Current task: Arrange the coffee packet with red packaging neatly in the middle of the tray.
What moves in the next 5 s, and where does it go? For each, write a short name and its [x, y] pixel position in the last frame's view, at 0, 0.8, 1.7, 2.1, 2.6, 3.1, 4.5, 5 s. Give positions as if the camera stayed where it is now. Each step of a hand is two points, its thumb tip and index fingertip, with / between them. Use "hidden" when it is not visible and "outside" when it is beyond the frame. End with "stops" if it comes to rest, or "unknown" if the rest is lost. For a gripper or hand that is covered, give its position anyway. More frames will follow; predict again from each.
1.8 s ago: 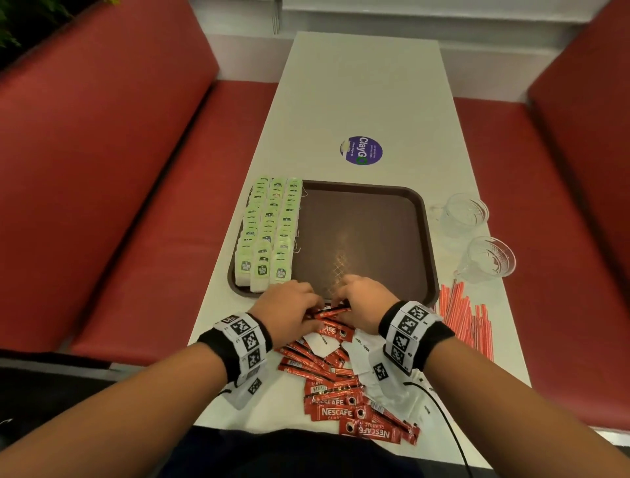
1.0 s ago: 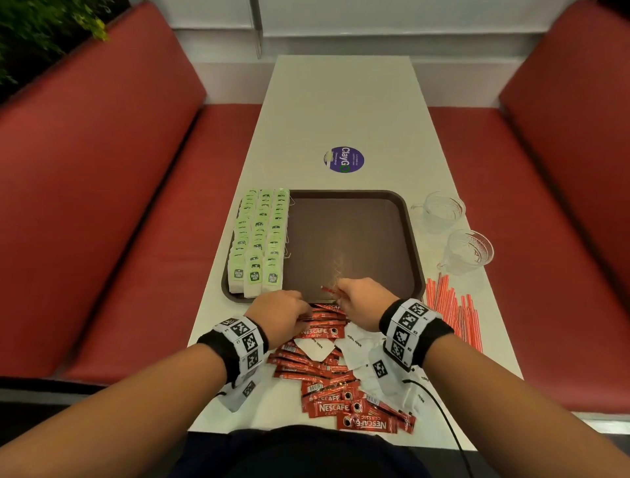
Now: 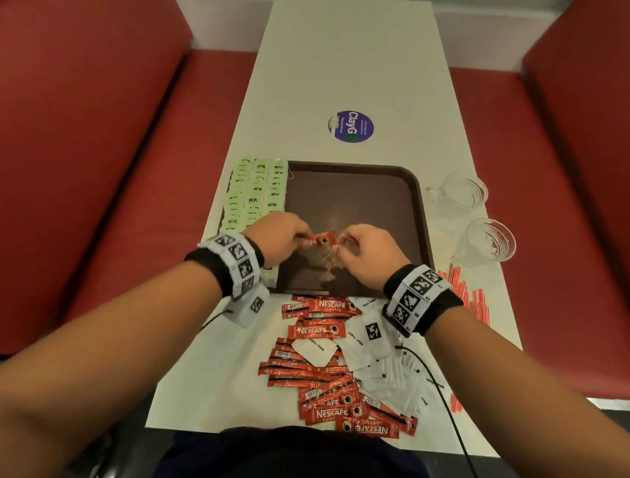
red Nescafe packet: [319, 239] [319, 177] [318, 168] stops
red Nescafe packet: [346, 239] [345, 209] [342, 210] [322, 203] [322, 191] [324, 182] [315, 178] [315, 178]
red Nescafe packet: hidden hidden hidden hidden hidden hidden [316, 305] [312, 275]
left hand: [308, 239]/[312, 240] [309, 176]/[310, 176] [326, 211]/[325, 210] [314, 203]/[317, 197] [314, 193]/[311, 190] [315, 181]/[311, 178] [306, 323]/[307, 314] [311, 279]/[310, 277]
right hand: [334, 245]/[339, 249] [359, 206]/[350, 217] [354, 208]/[353, 207] [343, 232]/[347, 215] [354, 293]/[350, 291] [353, 295]/[349, 291] [339, 312]/[339, 313] [322, 277]/[329, 279]

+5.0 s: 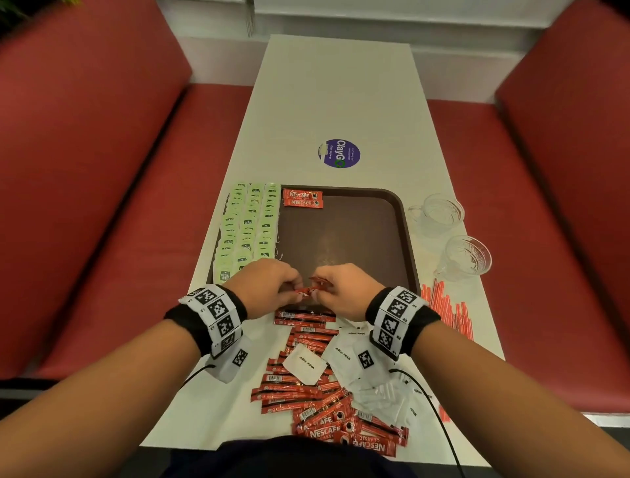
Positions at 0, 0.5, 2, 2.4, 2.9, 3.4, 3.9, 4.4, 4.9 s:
red Nescafe packet: [303, 291] [310, 241] [308, 205] stops
red Nescafe packet: [321, 284] [336, 249] [330, 235] [317, 228] [312, 216] [316, 213] [305, 211] stops
red Nescafe packet: hidden hidden hidden hidden hidden hidden hidden [299, 319] [301, 294]
left hand: [302, 295]/[302, 293] [301, 243]/[303, 241] [321, 224]/[318, 226] [309, 227]/[307, 223] [304, 216]/[305, 202] [313, 212]/[311, 203] [303, 323]/[304, 315] [291, 324]/[285, 319] [293, 290]/[295, 291]
right hand: [313, 292]/[320, 294] [329, 255]/[331, 250] [334, 244]/[343, 227] [346, 313]/[346, 304] [344, 312]/[346, 307] [342, 313]/[341, 303] [320, 336]/[325, 330] [323, 335]/[328, 336] [314, 294]/[317, 288]

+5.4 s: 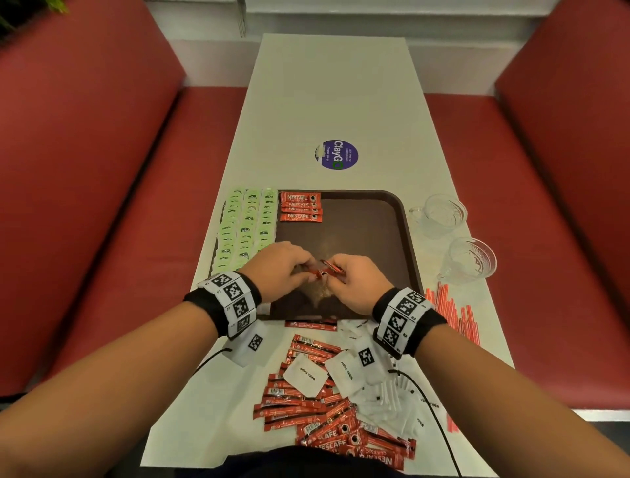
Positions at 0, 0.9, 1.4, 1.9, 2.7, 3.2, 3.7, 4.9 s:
red Nescafe packet: [317, 272] [313, 226] [308, 224] stops
red Nescafe packet: [334, 267] [340, 257] [344, 251] [318, 249] [303, 230] stops
left hand: [315, 274]/[316, 270] [300, 223]/[306, 226] [339, 249]/[338, 249] [310, 246]/[307, 241] [319, 262]/[317, 261] [298, 350]/[301, 341] [301, 348]/[299, 334] [266, 311]/[255, 312]
right hand: [324, 277]/[327, 280] [345, 262]/[338, 257] [344, 254]/[342, 253] [344, 318]/[344, 306] [331, 323]/[329, 322] [333, 344]/[334, 338] [327, 330]/[332, 335] [322, 316]/[333, 325]

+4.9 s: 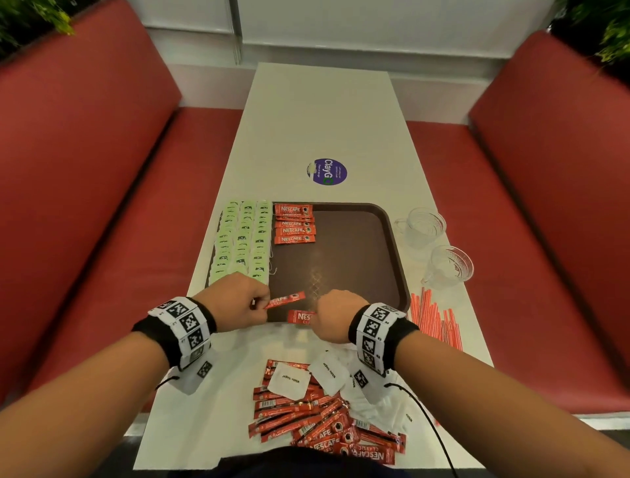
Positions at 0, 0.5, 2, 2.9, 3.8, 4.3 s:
red Nescafe packet: [285, 300] [300, 278] hidden [299, 245] stops
red Nescafe packet: [303, 317] [315, 258] [324, 255] [306, 250] [297, 250] [297, 250]
white sugar packet: [289, 380] [289, 380] [289, 380] [289, 380] [288, 376] [281, 335]
left hand: [263, 312]/[253, 312] [291, 288]/[281, 286] [324, 241]/[319, 243] [299, 251]/[296, 248] [286, 395]/[292, 365] [280, 332]/[274, 327]
right hand: [316, 316]/[326, 325] [312, 271]/[314, 272] [333, 259]/[333, 261] [326, 313]/[327, 304] [323, 425]/[322, 390] [305, 389]/[305, 375]

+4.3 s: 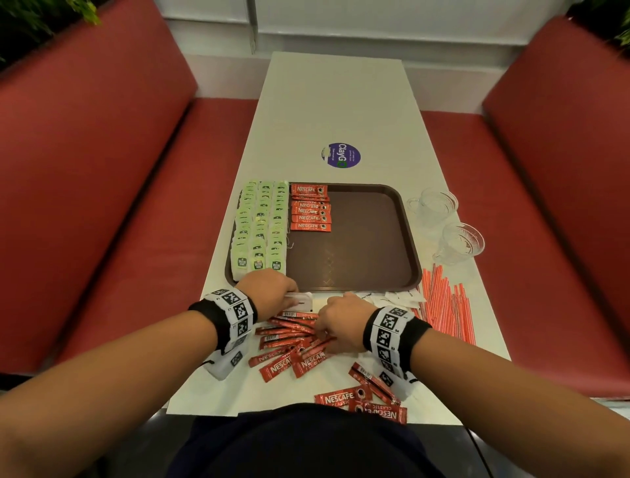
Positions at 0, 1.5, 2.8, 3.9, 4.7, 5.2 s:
red Nescafe packet: hidden [317, 282] hidden [317, 232] stops
red Nescafe packet: hidden [333, 272] [344, 242] [317, 237] stops
left hand: [298, 298]/[293, 295] [306, 290]/[302, 281] [338, 238]/[333, 237] [311, 235]/[305, 227] [291, 292]/[287, 289] [271, 336]/[274, 322]
right hand: [322, 349]/[322, 338] [324, 280]/[338, 283] [347, 245]/[348, 245] [352, 290]/[350, 286] [311, 309]/[314, 301] [310, 316]/[316, 313]

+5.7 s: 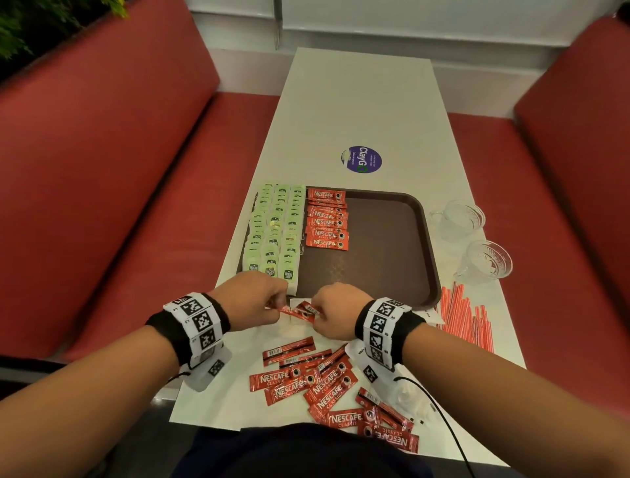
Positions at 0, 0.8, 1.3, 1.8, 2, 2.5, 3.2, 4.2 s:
red Nescafe packet: [294, 312] [329, 260] [331, 249] stops
red Nescafe packet: [308, 309] [347, 256] [359, 252] [356, 254] [351, 252] [329, 259] [336, 257] [325, 257]
red Nescafe packet: [288, 350] [288, 350] [288, 350] [288, 350] [288, 350] [288, 350] [288, 350] [291, 334]
left hand: [276, 313]/[276, 310] [329, 253]/[332, 249] [323, 240]/[322, 244] [354, 236]/[350, 237] [350, 247]/[345, 247] [321, 251]/[315, 252] [335, 256]/[330, 248] [277, 340]/[275, 336]
right hand: [317, 320]/[329, 322] [342, 262]/[342, 266] [369, 251]/[367, 261] [360, 253]/[358, 254] [354, 252]/[354, 252] [357, 293]/[361, 282] [360, 304]/[364, 300] [323, 343]/[319, 342]

